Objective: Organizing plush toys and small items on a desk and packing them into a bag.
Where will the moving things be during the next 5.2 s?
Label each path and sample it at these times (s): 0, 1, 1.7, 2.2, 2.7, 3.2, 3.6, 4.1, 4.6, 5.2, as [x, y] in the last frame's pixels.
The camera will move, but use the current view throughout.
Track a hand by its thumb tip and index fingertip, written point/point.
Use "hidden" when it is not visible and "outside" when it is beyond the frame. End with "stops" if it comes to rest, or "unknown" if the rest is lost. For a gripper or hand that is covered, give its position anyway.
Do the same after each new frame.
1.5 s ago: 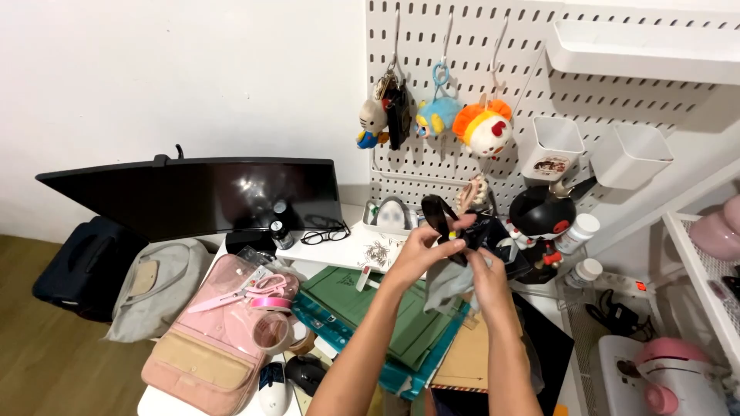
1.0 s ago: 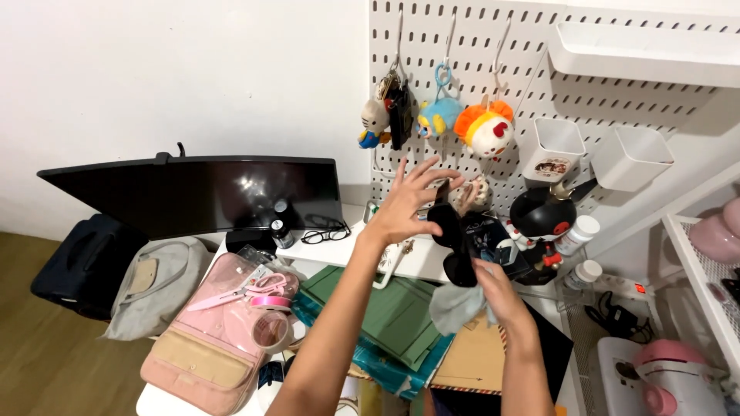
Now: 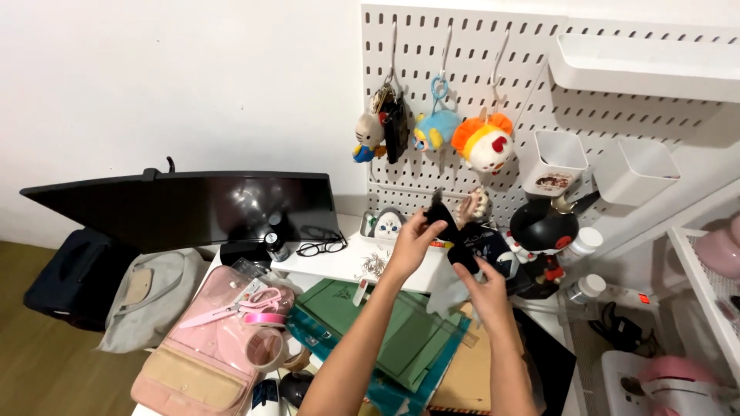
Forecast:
black sunglasses: [451, 238] [454, 225] [450, 215] [436, 206] stops
grey cleaning cloth: [449, 291] [441, 275] [428, 289] [417, 284] [346, 282] [347, 285] [344, 287] [395, 251] [437, 256] [425, 282]
black-framed round eyeglasses: [321, 246] [321, 246] [321, 246] [321, 246] [321, 246] [321, 246] [320, 246] [371, 229] [422, 245] [401, 263]
left hand: [443, 224]/[442, 223] [462, 221]/[433, 195] [456, 230]/[451, 220] [404, 266]/[401, 252] [318, 268]/[317, 257] [311, 253]/[293, 238] [308, 251]/[303, 244] [353, 242]/[358, 243] [396, 253]/[401, 247] [402, 268]/[391, 250]
right hand: [456, 266]/[461, 257] [458, 246]/[445, 256] [427, 268]/[423, 274] [417, 272]/[416, 276] [353, 257]/[355, 257] [334, 250]/[339, 240] [335, 250]/[341, 249] [417, 224]/[411, 223] [466, 255]/[458, 233] [425, 259]/[435, 248]

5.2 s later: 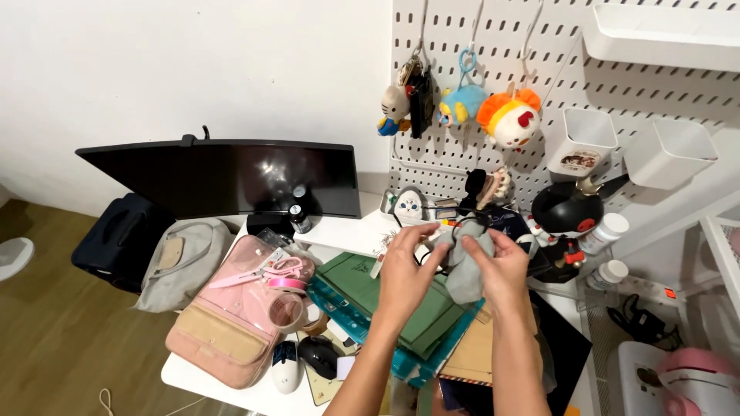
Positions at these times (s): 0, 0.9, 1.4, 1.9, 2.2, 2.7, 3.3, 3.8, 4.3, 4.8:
grey cleaning cloth: [465, 263] [480, 226] [487, 225] [490, 228] [476, 250] [486, 248] [475, 235] [472, 237] [464, 272] [472, 219]
black-framed round eyeglasses: [445, 240] [449, 225] [452, 232] [458, 238] [451, 232] [464, 233] [451, 279] [460, 279] [444, 251] [446, 239]
left hand: [447, 245]/[435, 226] [457, 241]/[459, 229] [451, 238]/[457, 209] [453, 244]/[430, 184] [445, 233]/[444, 207] [442, 236]/[449, 215] [463, 245]/[465, 245] [457, 239]/[467, 236] [427, 217]/[432, 208] [435, 217]/[447, 234]
right hand: [466, 239]/[476, 229] [472, 244]/[479, 222] [475, 253]/[475, 235] [494, 240]/[491, 225] [487, 237]/[490, 223] [496, 239]/[504, 232] [473, 244]/[480, 235] [470, 247]/[481, 235] [473, 252]/[479, 245] [452, 249]/[450, 235]

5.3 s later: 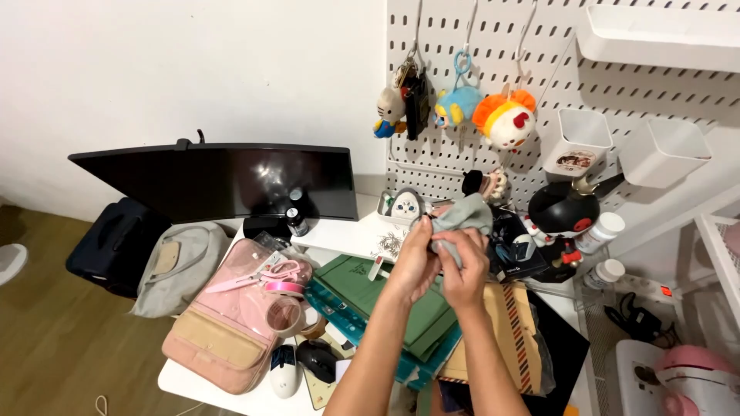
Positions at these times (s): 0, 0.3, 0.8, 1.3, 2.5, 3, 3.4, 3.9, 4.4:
grey cleaning cloth: [462, 221] [498, 243] [463, 273] [443, 230] [462, 264] [447, 289] [458, 283] [450, 283] [472, 284]
black-framed round eyeglasses: [432, 235] [432, 233] [433, 238] [410, 230] [433, 247] [441, 263] [418, 245] [422, 233] [442, 227]
left hand: [423, 216]/[450, 209] [388, 208]/[414, 204] [433, 228]/[447, 224] [417, 219]/[427, 225] [432, 239]/[439, 238] [447, 259]/[447, 255] [415, 227]/[426, 227] [419, 218]/[442, 225] [439, 211]/[459, 224]
right hand: [441, 245]/[438, 236] [526, 233]/[521, 226] [458, 241]/[460, 233] [441, 250]/[441, 230] [456, 250]/[464, 233] [456, 252]/[448, 248] [462, 280]/[459, 256] [453, 271]/[455, 253] [480, 278]/[481, 258]

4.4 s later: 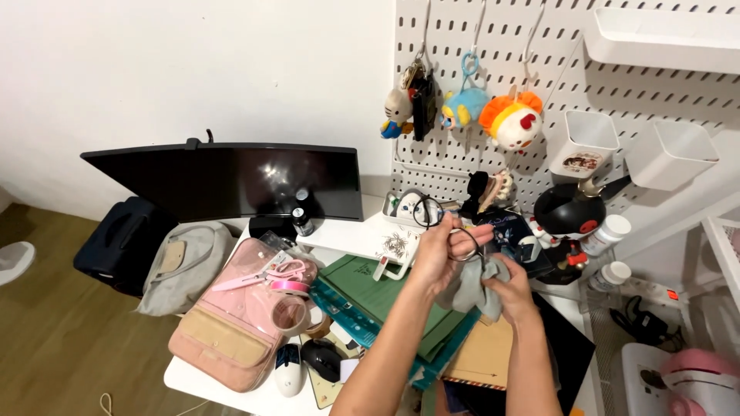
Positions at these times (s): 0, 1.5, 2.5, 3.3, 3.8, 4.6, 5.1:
grey cleaning cloth: [475, 285] [442, 288] stops
black-framed round eyeglasses: [446, 228] [485, 228] [465, 226] [442, 222] [446, 209] [446, 213] [450, 204]
left hand: [444, 212]/[463, 224] [460, 228]/[446, 217] [428, 201]/[433, 183] [410, 221]/[412, 209] [422, 217]/[423, 211] [430, 232]/[424, 223] [433, 253]/[434, 242]
right hand: [484, 280]/[484, 259] [510, 243]/[508, 237] [496, 237]/[489, 226] [468, 205]/[464, 195] [452, 173]/[451, 165] [446, 186]/[446, 172] [452, 231]/[457, 222]

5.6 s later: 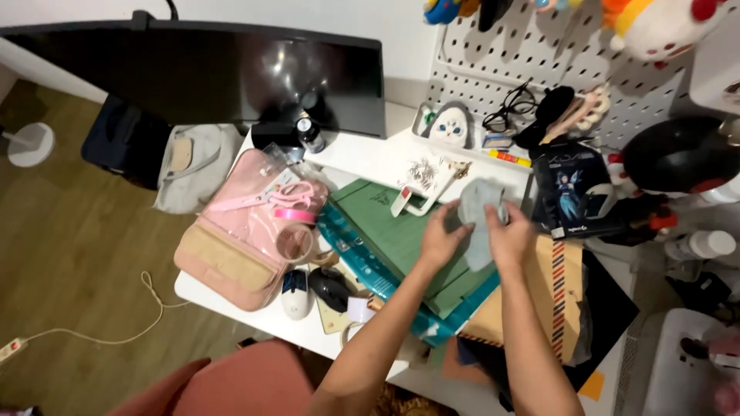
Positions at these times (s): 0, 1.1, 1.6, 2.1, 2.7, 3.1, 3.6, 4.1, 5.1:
grey cleaning cloth: [481, 218] [402, 231] [310, 253] [398, 242] [568, 325] stops
left hand: [471, 226]/[456, 201] [391, 237]/[388, 220] [289, 258]/[291, 245] [370, 228]/[373, 218] [669, 407]/[686, 398] outside outside outside outside
right hand: [487, 208]/[499, 202] [419, 207]/[414, 188] [323, 221]/[327, 207] [411, 218]/[416, 204] outside outside outside outside outside

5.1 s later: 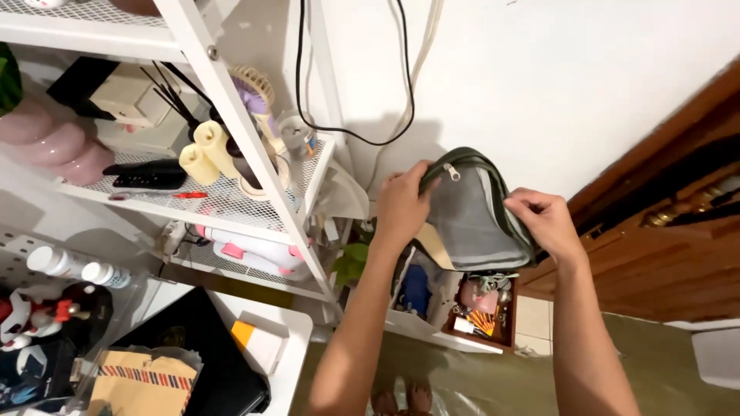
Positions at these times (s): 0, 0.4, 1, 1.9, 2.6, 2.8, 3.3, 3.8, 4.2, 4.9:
grey mesh zip pouch: [474, 214] [478, 232] [595, 263] [605, 413] [554, 367] [538, 346] [522, 322] [546, 328] [624, 338] [601, 345]
coiled white cable: [494, 282] [494, 282] [494, 282] [494, 282] [494, 282] [494, 282] [475, 261] [539, 252] [628, 330] hidden
left hand: [437, 180]/[433, 165] [544, 264]/[481, 199] [551, 279]/[535, 249] outside [557, 385]/[522, 378] [540, 362]/[510, 358] [526, 342]/[496, 340] [551, 348]/[517, 344] [630, 359]/[583, 349] [598, 360]/[557, 358]
right hand: [508, 202]/[506, 204] [520, 215]/[514, 212] [628, 223]/[618, 221] [599, 333]/[581, 317] [539, 264]/[527, 260] [499, 260]/[493, 252] [465, 261]/[456, 248] [518, 239]/[508, 233] [575, 301]/[557, 295] [573, 278]/[563, 273]

